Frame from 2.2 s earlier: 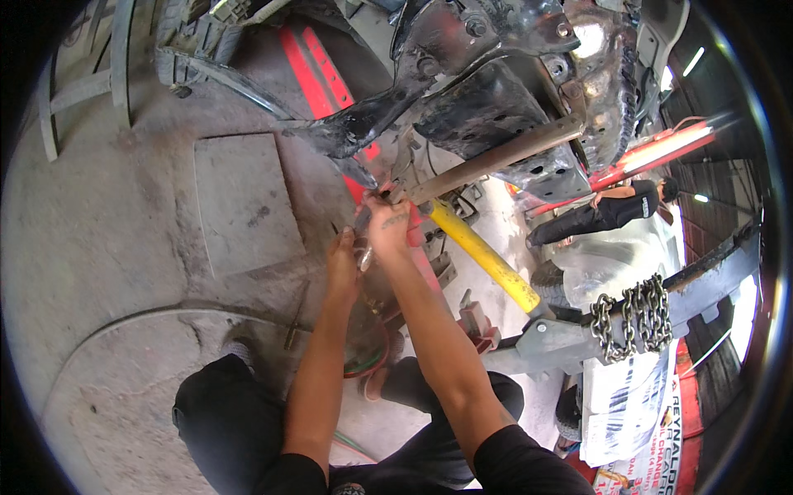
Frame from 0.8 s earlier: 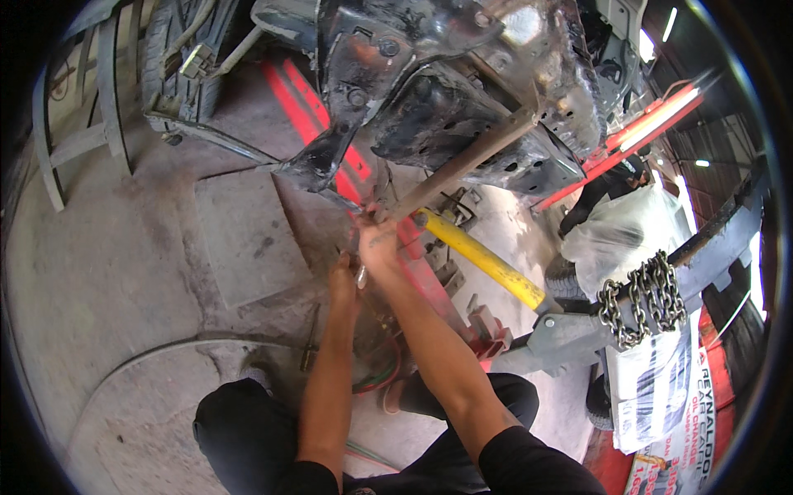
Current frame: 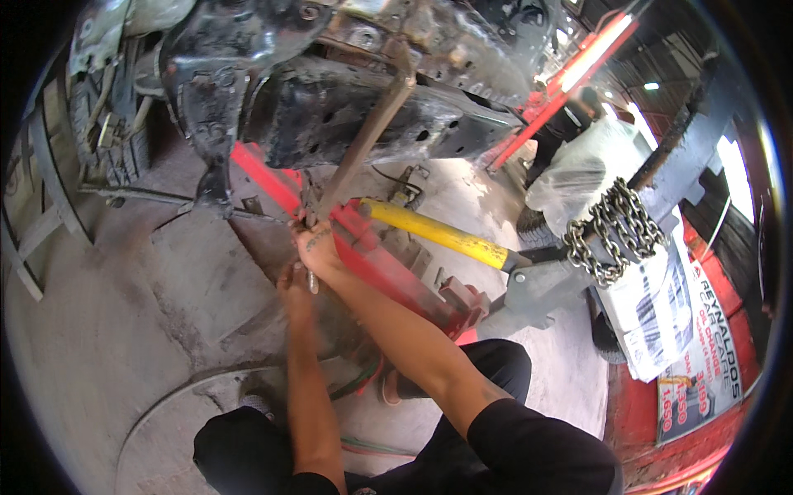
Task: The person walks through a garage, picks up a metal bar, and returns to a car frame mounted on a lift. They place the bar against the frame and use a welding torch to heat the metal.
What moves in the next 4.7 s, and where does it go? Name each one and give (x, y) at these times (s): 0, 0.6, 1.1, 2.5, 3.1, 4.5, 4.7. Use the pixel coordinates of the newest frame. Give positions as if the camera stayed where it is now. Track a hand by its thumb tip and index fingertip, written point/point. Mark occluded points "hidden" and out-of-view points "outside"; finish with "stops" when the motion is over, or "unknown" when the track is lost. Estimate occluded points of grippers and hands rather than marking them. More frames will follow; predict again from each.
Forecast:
locking pliers: (310, 241) (311, 233) (307, 220) (311, 230) (307, 231) (304, 213) (303, 213)
left hand: (297, 263)/(307, 261) (302, 265)/(305, 266) (291, 257)/(298, 250) (293, 264)/(308, 266) (287, 254)/(305, 248) (283, 251)/(290, 245) (279, 249)/(291, 247)

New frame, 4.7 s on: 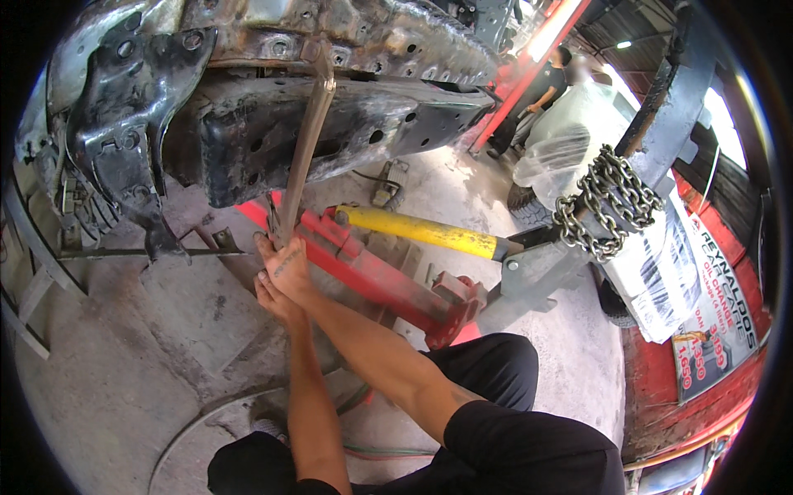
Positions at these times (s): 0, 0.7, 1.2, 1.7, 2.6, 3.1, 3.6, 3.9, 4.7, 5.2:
locking pliers: (274, 235) (282, 265) stops
brass welding torch with hoses: hidden (344, 337) hidden hidden (333, 312) (349, 323) (362, 372) (336, 382) (317, 374) (360, 376)
red lighter: hidden (373, 395) (373, 395) (372, 401) (370, 411) (410, 433) hidden hidden hidden hidden
left hand: (260, 274)/(272, 269) (273, 306)/(274, 305) (340, 326)/(339, 335) (385, 394)/(379, 388) (376, 415)/(375, 413) (397, 444)/(398, 438) (386, 379)/(386, 390) (373, 395)/(374, 405) (347, 390)/(347, 399) (387, 393)/(383, 409)
right hand: (258, 240)/(268, 238) (406, 352)/(401, 324) (477, 435)/(469, 424) (389, 360)/(393, 335) (353, 344)/(347, 325) (366, 341)/(358, 330) (418, 423)/(409, 408) (533, 378)/(529, 373) (448, 449)/(448, 452) (462, 418)/(461, 415)

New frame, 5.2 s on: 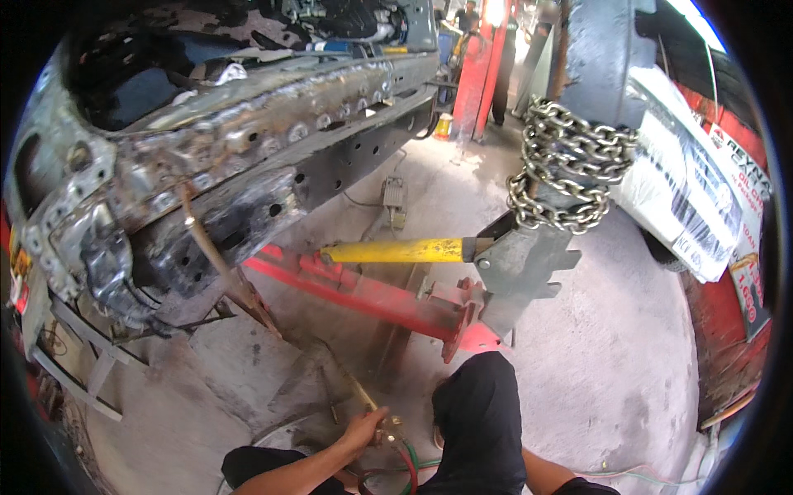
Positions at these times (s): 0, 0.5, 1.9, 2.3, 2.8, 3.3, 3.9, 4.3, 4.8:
brass welding torch with hoses: (363, 396) (404, 376) (400, 350) (420, 358) (447, 377) (451, 370) (434, 383) (412, 385) (412, 385)
red lighter: hidden hidden (362, 440) (328, 404) (283, 346) (285, 341) (303, 353) (309, 349) (302, 368)
left hand: (385, 409)/(386, 423) (425, 429)/(420, 419) (403, 407)/(404, 403) (361, 364)/(372, 364) (314, 289)/(322, 280) (326, 290)/(338, 276) (330, 289)/(345, 291) (326, 287)/(340, 291) (320, 295)/(339, 302)
right hand: (491, 418)/(493, 415) (430, 460)/(426, 425) (411, 422)/(422, 371) (443, 434)/(447, 378) (481, 459)/(479, 398) (481, 453)/(485, 392) (464, 462)/(470, 407) (449, 458)/(447, 414) (441, 445)/(441, 413)

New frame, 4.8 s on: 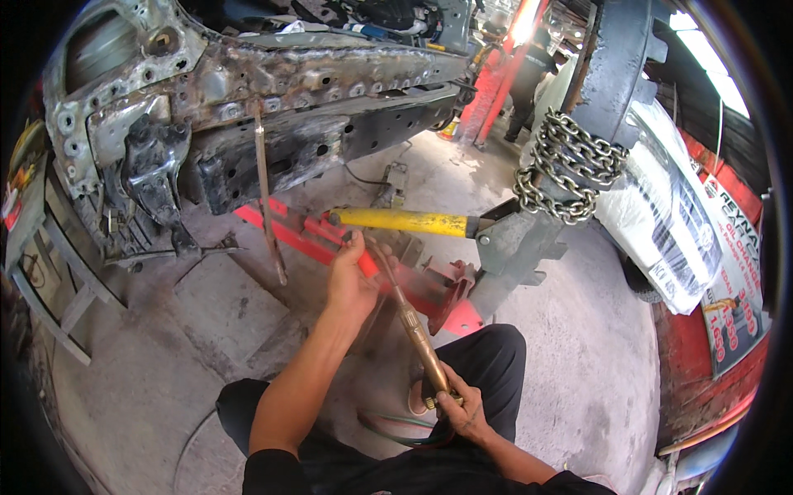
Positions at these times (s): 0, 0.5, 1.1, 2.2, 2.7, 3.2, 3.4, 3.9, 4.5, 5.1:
brass welding torch with hoses: (418, 334) (417, 334) (410, 335) (399, 348) (407, 341) (408, 324) (446, 282) (443, 293) (454, 314) (453, 327)
red lighter: (367, 262) (363, 265) (358, 280) hidden (366, 286) (374, 291) (423, 346) (428, 361) (361, 281) (350, 239)
left hand: (354, 232)/(370, 240) (347, 234)/(364, 242) (344, 249)/(363, 259) (334, 261)/(353, 277) (352, 255)/(370, 269) (368, 268)/(372, 283) (439, 344)/(432, 339) (441, 357)/(440, 355) (361, 252)/(365, 250) (335, 221)/(360, 231)
right hand: (440, 395)/(440, 365) (439, 393)/(437, 368) (437, 393)/(443, 377) (425, 389)/(431, 379) (424, 393)/(427, 385) (429, 396)/(426, 368) (449, 365)/(450, 333) (444, 374)/(459, 327) (471, 394)/(476, 343) (479, 411)/(479, 355)

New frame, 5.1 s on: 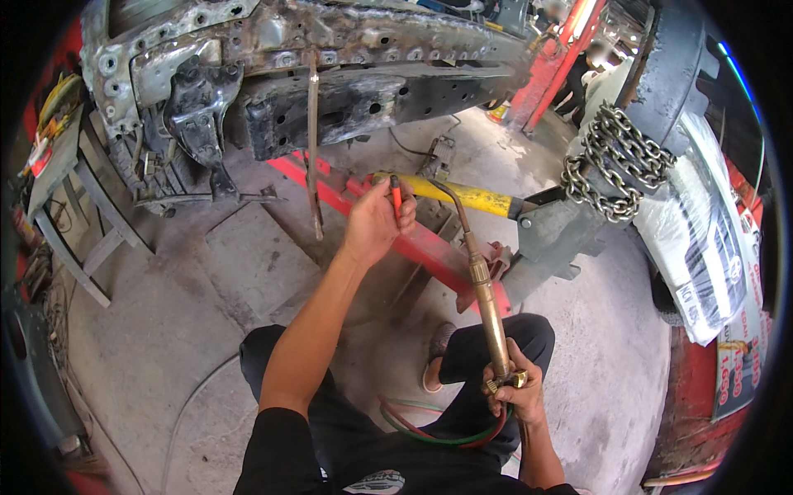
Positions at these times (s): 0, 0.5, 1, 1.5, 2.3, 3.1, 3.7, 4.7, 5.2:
brass welding torch with hoses: (486, 303) (472, 305) (498, 291) (515, 286) (498, 251) (500, 247) (512, 274) (486, 276) (445, 231)
red lighter: (396, 197) (403, 200) hidden hidden (352, 346) stops
left hand: (382, 178)/(406, 192) (393, 180)/(410, 206) (464, 253)/(457, 258) (403, 332)/(392, 327) (349, 330)/(340, 323) (324, 316)/(324, 310) (369, 349)/(371, 354) (613, 464)/(621, 438) (265, 298)/(279, 266)
right hand: (497, 395)/(507, 337) (489, 394)/(494, 340) (497, 378)/(513, 327) (516, 356)/(525, 314) (508, 304)/(500, 301) (505, 306)/(504, 281) (512, 335)/(512, 307) (493, 338)/(493, 303) (460, 322)/(459, 280)

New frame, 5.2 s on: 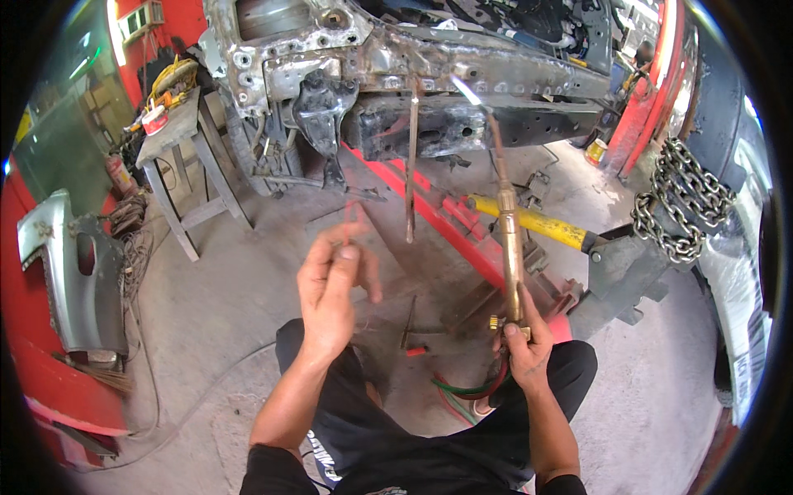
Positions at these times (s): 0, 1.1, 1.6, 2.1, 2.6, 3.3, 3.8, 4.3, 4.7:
brass welding torch with hoses: (511, 241) (446, 184) (431, 235) (391, 246) (406, 243) (478, 297) (470, 301) (461, 309) (465, 297)
thin filler wire: hidden (415, 162) (409, 219) (367, 206) hidden hidden hidden hidden hidden
hammer with yellow and black handle: (579, 62) (579, 62) (579, 62) (579, 62) (579, 62) (579, 62) (572, 59) (589, 85) (612, 129)
left hand: (351, 246)/(367, 229) (410, 221)/(416, 206) (425, 227)/(440, 229) (391, 247)/(399, 245) (411, 260)/(418, 253) (468, 314)/(465, 311) (467, 308)/(458, 310) (457, 318)/(449, 315) (454, 324)/(456, 310)
right hand: (509, 326)/(517, 288) (465, 265)/(472, 229) (431, 308)/(441, 263) (495, 304)/(488, 302) (521, 190)/(519, 179) (593, 67)/(593, 59) (582, 64)/(577, 60) (590, 43)/(593, 43) (615, 100)/(607, 116)

